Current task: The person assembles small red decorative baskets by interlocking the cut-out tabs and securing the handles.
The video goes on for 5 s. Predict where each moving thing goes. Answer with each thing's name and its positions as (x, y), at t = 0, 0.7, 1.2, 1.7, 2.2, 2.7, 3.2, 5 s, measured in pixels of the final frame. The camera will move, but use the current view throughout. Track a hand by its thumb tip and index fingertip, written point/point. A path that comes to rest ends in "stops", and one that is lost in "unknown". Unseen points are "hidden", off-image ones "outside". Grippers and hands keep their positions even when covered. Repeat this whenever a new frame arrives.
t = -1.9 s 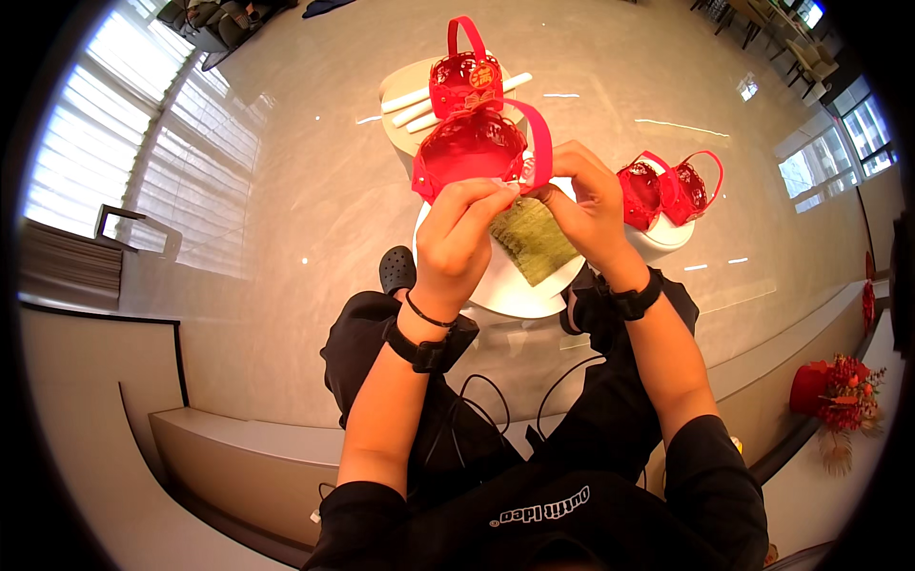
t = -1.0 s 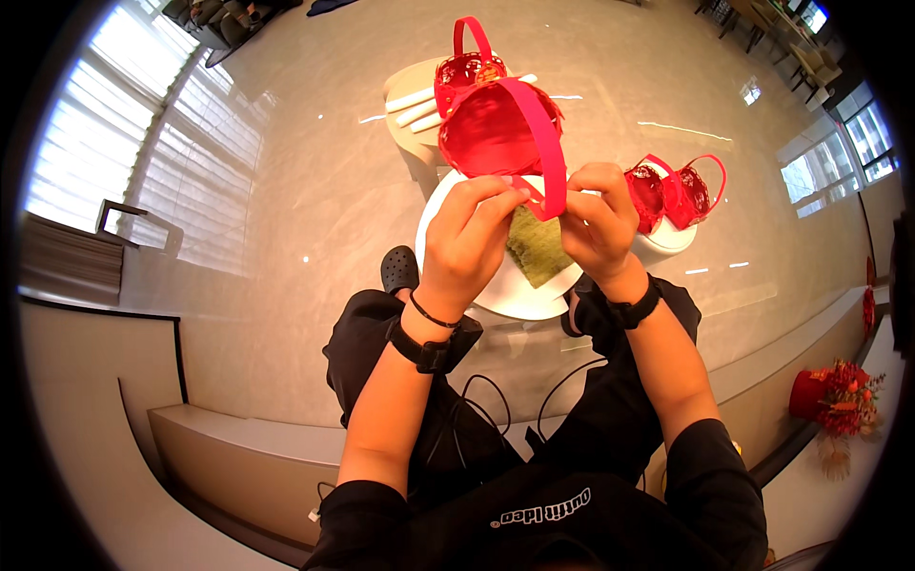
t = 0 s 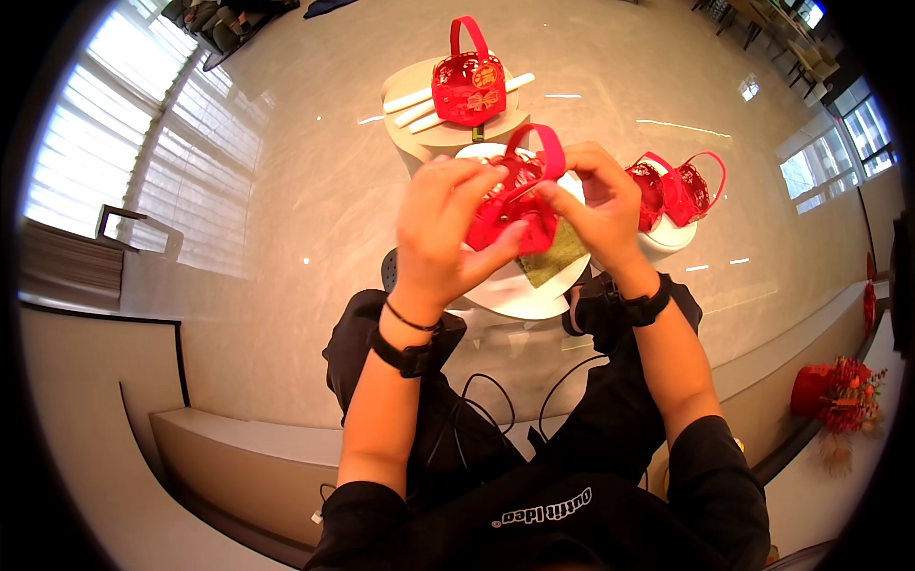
red cut-out basket with handle and round charm: (512, 208) (515, 279) (496, 263) (492, 265) (500, 296) (499, 295) (493, 289) (549, 397)
left hand: (509, 212)/(494, 170) (452, 169)/(464, 214) (433, 166)/(438, 208) (435, 168)/(439, 206) (435, 167)/(445, 216) (445, 170)/(456, 214) (447, 169)/(458, 212) unknown
right hand: (538, 188)/(548, 166) (578, 164)/(541, 157) (548, 188)/(521, 159) (555, 181)/(525, 153) (582, 187)/(554, 183) (587, 202)/(562, 193) (580, 213)/(558, 210) (626, 342)/(606, 305)

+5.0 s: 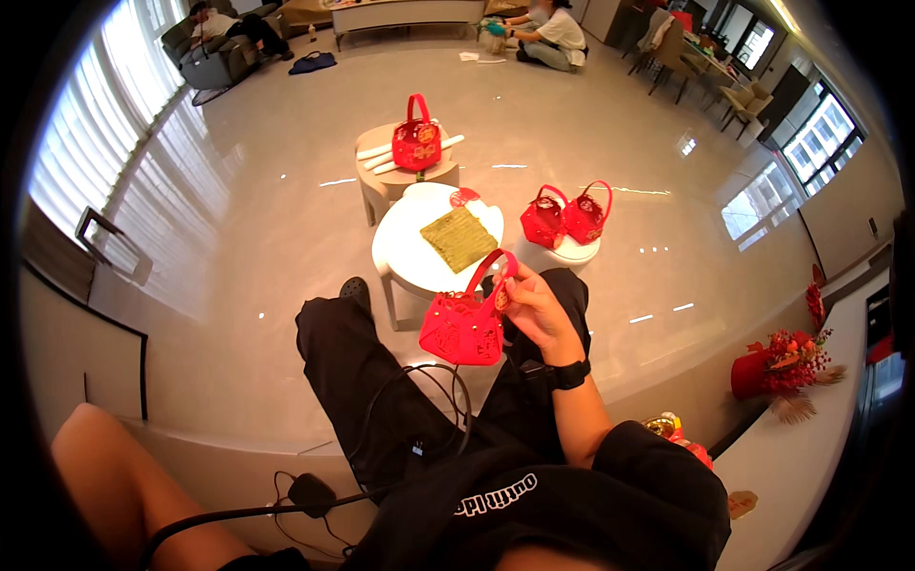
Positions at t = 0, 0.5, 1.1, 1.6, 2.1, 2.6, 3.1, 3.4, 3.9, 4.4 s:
red cut-out basket with handle and round charm: (462, 328) (452, 332) (454, 261) (439, 203) (450, 179) (439, 185) (416, 184) (414, 192) (419, 197) (436, 172)
right hand: (510, 280)/(496, 261) (508, 287)/(494, 270) (511, 215)/(507, 204) (477, 157)/(474, 150) (458, 181)/(465, 174) (436, 217)/(428, 203) (439, 213)/(435, 198) (464, 181)/(473, 156) (436, 209)/(440, 157) (450, 175)/(459, 153)

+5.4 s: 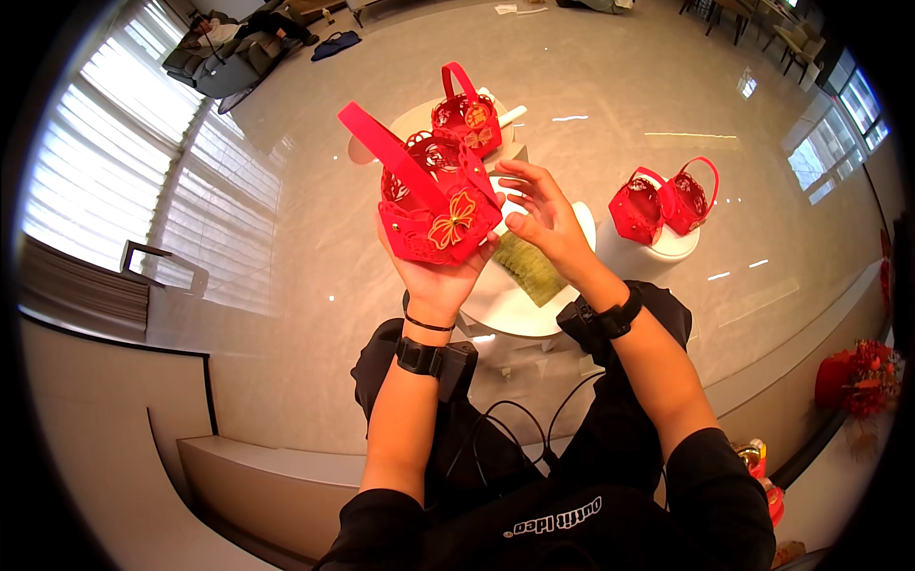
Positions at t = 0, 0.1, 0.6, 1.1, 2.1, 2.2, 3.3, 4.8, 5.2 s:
red cut-out basket with handle and round charm: (437, 203) (437, 204) (446, 199) (446, 199) (472, 199) (474, 198) (471, 195) (493, 186) (495, 186)
left hand: (376, 210)/(442, 174) (378, 210)/(445, 174) (386, 206)/(450, 172) (385, 213)/(436, 174) (417, 207)/(464, 180) (423, 209)/(467, 181) (447, 208)/(439, 179) (476, 217)/(437, 175) (478, 218)/(450, 174)
right hand: (504, 221)/(504, 163) (504, 221)/(505, 162) (495, 236)/(510, 164) (487, 229)/(504, 178) (482, 241)/(513, 163) (484, 238)/(515, 162) (490, 230)/(518, 163) (495, 233)/(537, 152) (496, 236)/(540, 149)

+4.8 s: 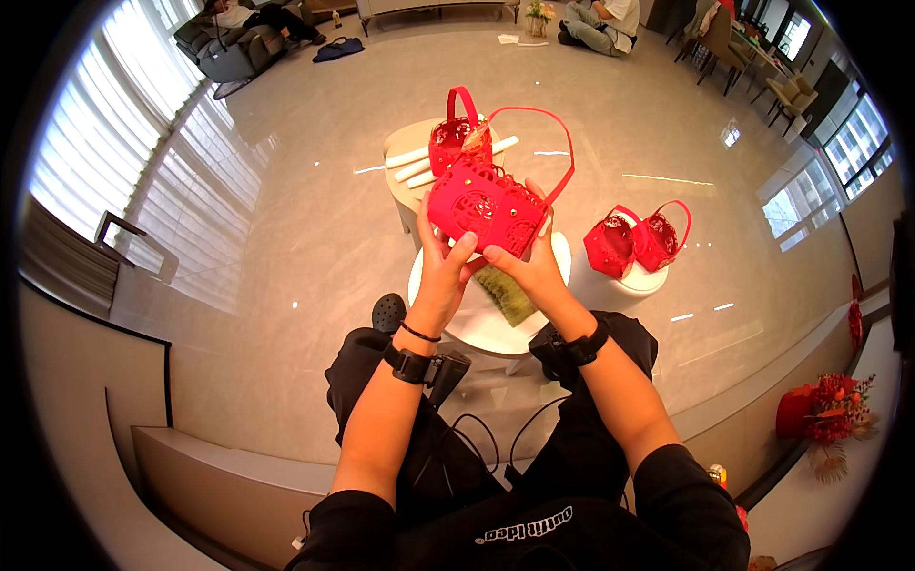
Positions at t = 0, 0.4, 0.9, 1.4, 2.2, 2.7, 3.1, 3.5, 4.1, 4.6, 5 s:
left hand: (469, 233)/(433, 190) (471, 235)/(446, 192) (468, 231)/(446, 190) (471, 234)/(441, 188) (477, 240)/(443, 186) (492, 252)/(435, 187) (463, 228)/(433, 190) (470, 243)/(453, 193) (484, 234)/(436, 191) (489, 241)/(442, 184) (467, 230)/(430, 180)
right hand: (484, 250)/(529, 181) (485, 253)/(532, 179) (487, 251)/(535, 176) (496, 246)/(538, 175) (500, 244)/(544, 173) (501, 252)/(556, 163) (528, 230)/(550, 164) (536, 231)/(524, 180) (504, 233)/(529, 172) (502, 238)/(536, 169) (504, 248)/(533, 169)

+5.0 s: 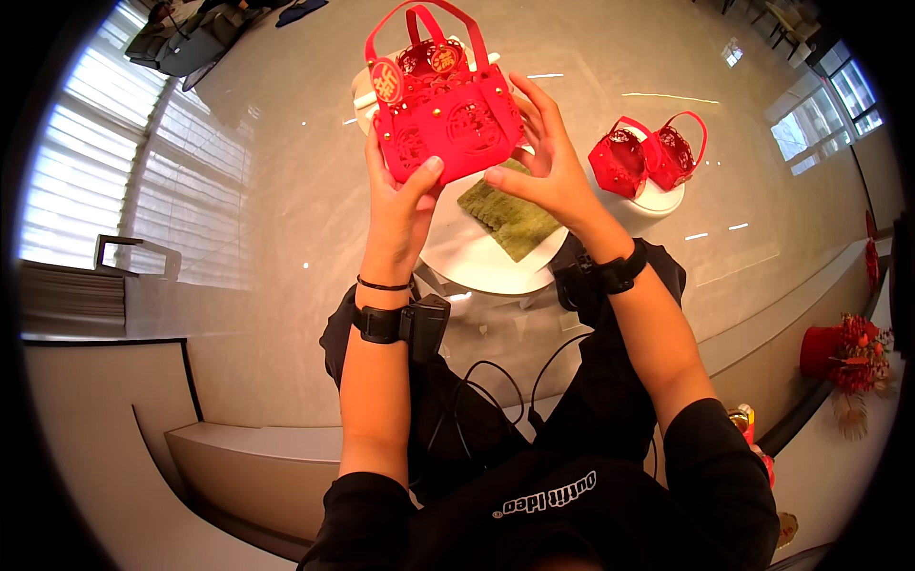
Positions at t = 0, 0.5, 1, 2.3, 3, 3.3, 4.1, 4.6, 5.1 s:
red cut-out basket with handle and round charm: (446, 126) (447, 131) (455, 131) (436, 118) (442, 125) (434, 119) (459, 139) (480, 111) (468, 135)
left hand: (440, 160)/(392, 110) (458, 167)/(384, 109) (477, 177)/(388, 104) (416, 147)/(404, 118) (436, 152)/(406, 118) (415, 144)/(404, 121) (430, 159)/(403, 116) (423, 150)/(397, 108) (459, 169)/(427, 116)
right hand: (487, 174)/(513, 78) (507, 152)/(514, 84) (514, 152)/(517, 83) (478, 161)/(483, 97) (499, 145)/(497, 103) (478, 167)/(481, 98) (495, 200)/(526, 75) (540, 106)/(496, 103) (531, 111)/(479, 119)

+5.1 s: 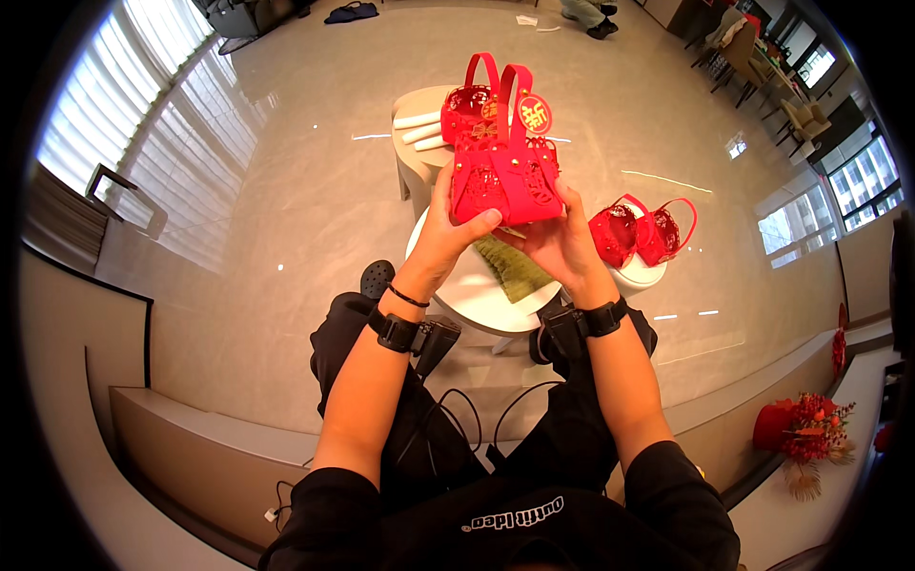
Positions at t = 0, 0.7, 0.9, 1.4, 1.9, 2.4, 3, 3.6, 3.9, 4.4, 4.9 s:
red cut-out basket with handle and round charm: (505, 181) (504, 184) (498, 185) (492, 181) (494, 184) (494, 182) (505, 177) (504, 179) (502, 179) (507, 178) (521, 167)
left hand: (496, 208)/(472, 155) (496, 211)/(475, 158) (502, 215)/(475, 159) (499, 206)/(460, 157) (500, 217)/(448, 154) (503, 218)/(444, 152) (507, 221)/(459, 154) (509, 221)/(458, 156) (507, 220)/(456, 154) (470, 184)/(466, 158) (456, 177)/(470, 152)
right hand: (563, 175)/(515, 170) (559, 179)/(516, 169) (554, 180)/(522, 166) (517, 202)/(530, 162) (517, 201)/(537, 160) (509, 208)/(541, 157) (532, 191)/(541, 160) (534, 190)/(538, 162) (533, 191)/(537, 162) (549, 183)/(539, 162) (574, 173)/(533, 166)

